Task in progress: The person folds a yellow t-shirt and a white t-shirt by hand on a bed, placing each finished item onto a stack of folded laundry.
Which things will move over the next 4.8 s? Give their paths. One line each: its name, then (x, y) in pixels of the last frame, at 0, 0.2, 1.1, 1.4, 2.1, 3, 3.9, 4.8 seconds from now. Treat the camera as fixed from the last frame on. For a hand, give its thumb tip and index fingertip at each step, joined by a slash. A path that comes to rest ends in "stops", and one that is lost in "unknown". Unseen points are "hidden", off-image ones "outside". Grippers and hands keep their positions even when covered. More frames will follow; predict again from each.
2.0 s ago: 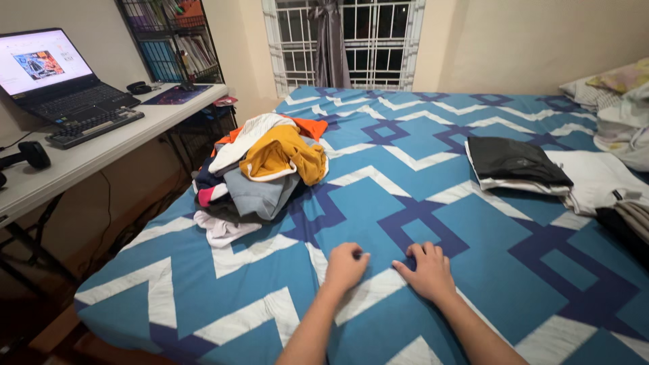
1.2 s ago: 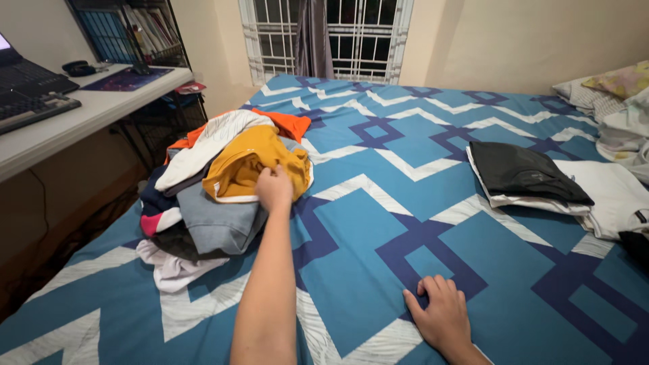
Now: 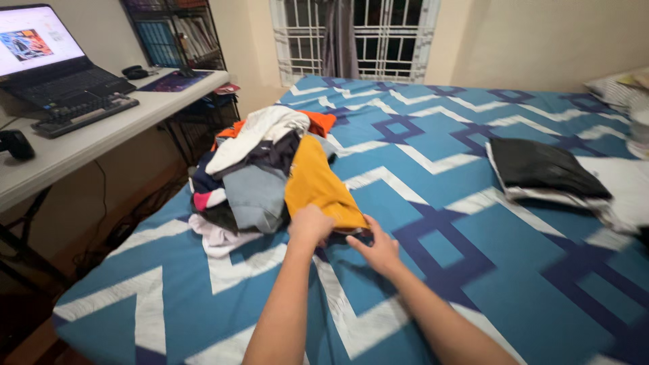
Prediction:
yellow t-shirt: (319, 190) (318, 190) (368, 214) (460, 262) (498, 263) (488, 303) (475, 297) (514, 300)
left hand: (324, 221)/(321, 226) (298, 172)/(300, 158) (282, 154)/(282, 135) (282, 152)/(279, 134) (437, 252)/(411, 245) (383, 241)/(387, 245) (447, 222)/(455, 220) (397, 228)/(403, 214)
right hand: (350, 241)/(366, 217) (325, 220)/(354, 195) (442, 255)/(443, 267) (571, 310)/(563, 291) outside (523, 284)/(527, 265) (476, 293)/(491, 264) outside

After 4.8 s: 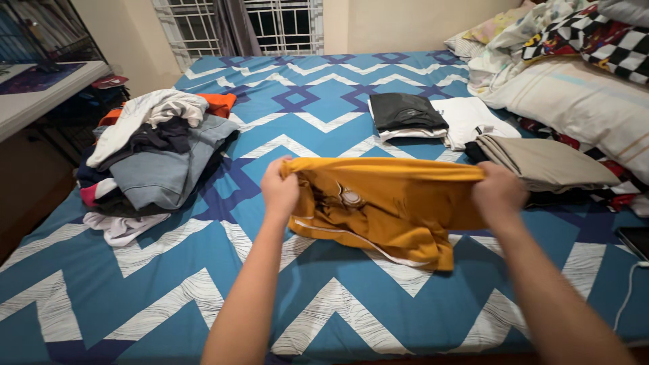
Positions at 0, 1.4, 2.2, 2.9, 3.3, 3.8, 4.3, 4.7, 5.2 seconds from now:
yellow t-shirt: (380, 203) (388, 223) (368, 232) (361, 192) (355, 204) (351, 203) (357, 210) (360, 214) (355, 211)
left hand: (291, 172)/(294, 160) (257, 177)/(250, 189) (291, 163)/(285, 160) (271, 126)/(267, 118) (292, 129)/(287, 119) (311, 134)/(303, 129) (305, 160)/(293, 148) (232, 192)/(218, 201) (256, 240)/(251, 241)
right hand: (489, 176)/(479, 164) (566, 172)/(556, 163) (468, 153)/(474, 156) (473, 128)/(477, 133) (437, 146)/(447, 148) (437, 146)/(447, 146) (433, 153)/(457, 144) (450, 185)/(464, 176) (470, 252)/(481, 249)

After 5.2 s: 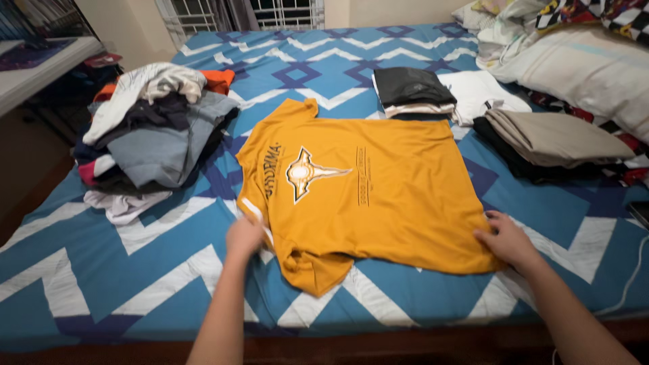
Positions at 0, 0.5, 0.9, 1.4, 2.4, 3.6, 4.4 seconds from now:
left hand: (261, 216)/(257, 218) (235, 214)/(250, 202) (248, 230)/(255, 211) (224, 228)/(202, 237) (241, 152)/(228, 155) (231, 198)/(208, 208) (231, 207)/(211, 215)
right hand: (476, 229)/(488, 226) (489, 227)/(502, 221) (502, 221)/(505, 220) (496, 232)/(520, 221) (455, 138)/(464, 144) (472, 194)/(486, 197) (471, 177)/(489, 175)

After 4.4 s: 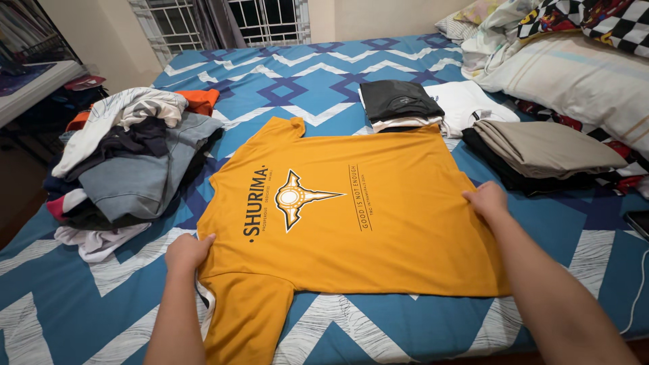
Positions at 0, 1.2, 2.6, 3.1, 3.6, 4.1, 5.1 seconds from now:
yellow t-shirt: (340, 213) (345, 218) (345, 187) (341, 186) (342, 189) (343, 187) (353, 197)
left hand: (213, 236)/(193, 245) (211, 272)/(218, 244) (228, 217)/(211, 217) (223, 214)/(209, 228) (223, 226)/(201, 233) (387, 220)/(370, 191) (233, 235)/(195, 226)
right hand: (458, 191)/(477, 189) (537, 239)/(531, 239) (461, 190)/(470, 190) (482, 200)/(495, 206) (492, 214)/(503, 218) (424, 198)/(426, 192) (497, 202)/(532, 192)

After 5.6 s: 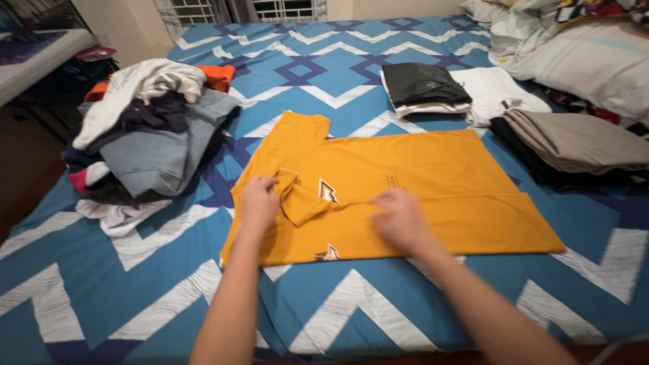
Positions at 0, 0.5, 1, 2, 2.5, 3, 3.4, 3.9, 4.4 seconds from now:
left hand: (271, 188)/(276, 183) (282, 161)/(277, 159) (283, 161)/(283, 156) (259, 214)/(259, 205) (303, 219)/(283, 199) (249, 222)/(209, 220) (252, 227)/(218, 236) (309, 187)/(290, 166) (295, 127)/(271, 121)
right hand: (374, 219)/(373, 204) (324, 167)/(329, 166) (340, 174)/(347, 170) (315, 228)/(317, 214) (361, 241)/(360, 211) (515, 219)/(531, 201) (520, 227)/(553, 216) (455, 191)/(459, 171) (451, 146)/(452, 130)

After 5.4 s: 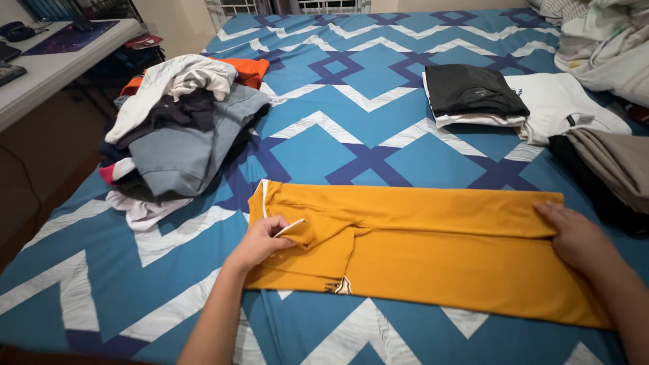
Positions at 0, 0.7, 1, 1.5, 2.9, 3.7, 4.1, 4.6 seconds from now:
yellow t-shirt: (411, 241) (407, 253) (420, 254) (412, 252) (415, 250) (398, 251) stops
left hand: (296, 242)/(292, 234) (286, 265)/(284, 261) (293, 285)/(301, 273) (285, 306)/(295, 291) (304, 201)/(298, 189) (340, 224)/(316, 200) (323, 213)/(297, 197) (296, 212)/(277, 203)
right hand: (566, 237)/(543, 206) (560, 269)/(542, 227) (355, 248)/(352, 221) (353, 280)/(350, 272) (347, 204)/(347, 186) (497, 227)/(517, 204) (498, 227)/(518, 205) (496, 225)/(523, 205)

